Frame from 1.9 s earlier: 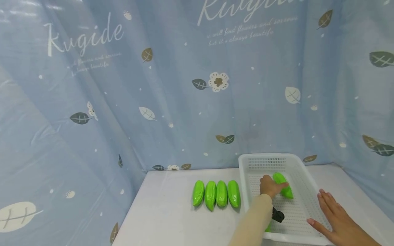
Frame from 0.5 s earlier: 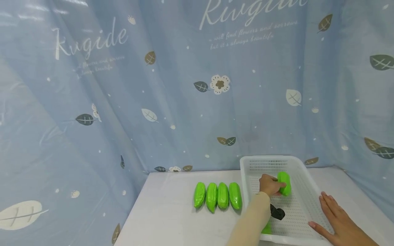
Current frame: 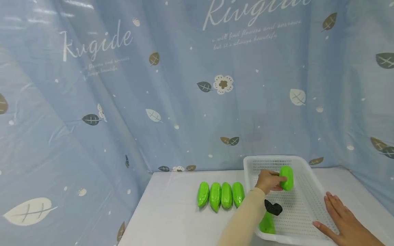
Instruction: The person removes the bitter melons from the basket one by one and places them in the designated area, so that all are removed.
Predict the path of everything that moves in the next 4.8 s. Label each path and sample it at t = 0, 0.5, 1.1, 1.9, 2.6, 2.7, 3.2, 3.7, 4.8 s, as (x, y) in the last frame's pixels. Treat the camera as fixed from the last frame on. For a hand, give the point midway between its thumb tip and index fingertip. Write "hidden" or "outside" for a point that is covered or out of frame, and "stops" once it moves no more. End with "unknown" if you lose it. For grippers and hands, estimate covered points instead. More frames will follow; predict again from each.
green bitter melon: (286, 178) (276, 173) (263, 174) (237, 174) (216, 174) (213, 173) (199, 174) (191, 179) (193, 191)
left hand: (286, 180) (274, 173) (260, 172) (233, 174) (212, 174) (208, 174) (194, 176) (186, 181) (189, 192)

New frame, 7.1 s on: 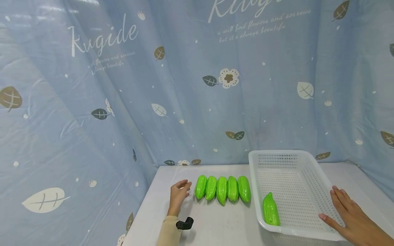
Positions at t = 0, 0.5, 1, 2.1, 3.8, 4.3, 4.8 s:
green bitter melon with pointed tip: (271, 210) (271, 210) (271, 210) (271, 210) hidden hidden (289, 206)
left hand: (188, 183) (198, 178) (220, 180) (272, 191) unknown

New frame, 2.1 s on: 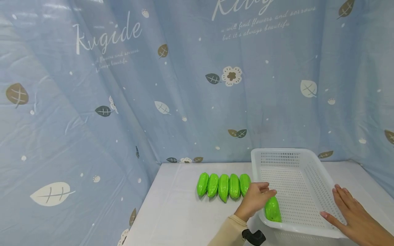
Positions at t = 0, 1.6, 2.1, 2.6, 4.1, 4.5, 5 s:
green bitter melon with pointed tip: (272, 208) hidden hidden (291, 204) (280, 188) (267, 186) (258, 183)

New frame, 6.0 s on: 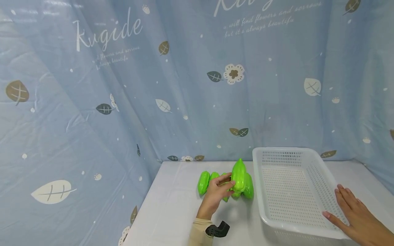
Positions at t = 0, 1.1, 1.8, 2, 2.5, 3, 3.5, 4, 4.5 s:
green bitter melon with pointed tip: (239, 176) (211, 166) (196, 168) (193, 169) (192, 172) (193, 175) (193, 178) (194, 180) hidden
left hand: (233, 180) (204, 170) (189, 172) (186, 173) (184, 177) (185, 179) (185, 183) (186, 185) unknown

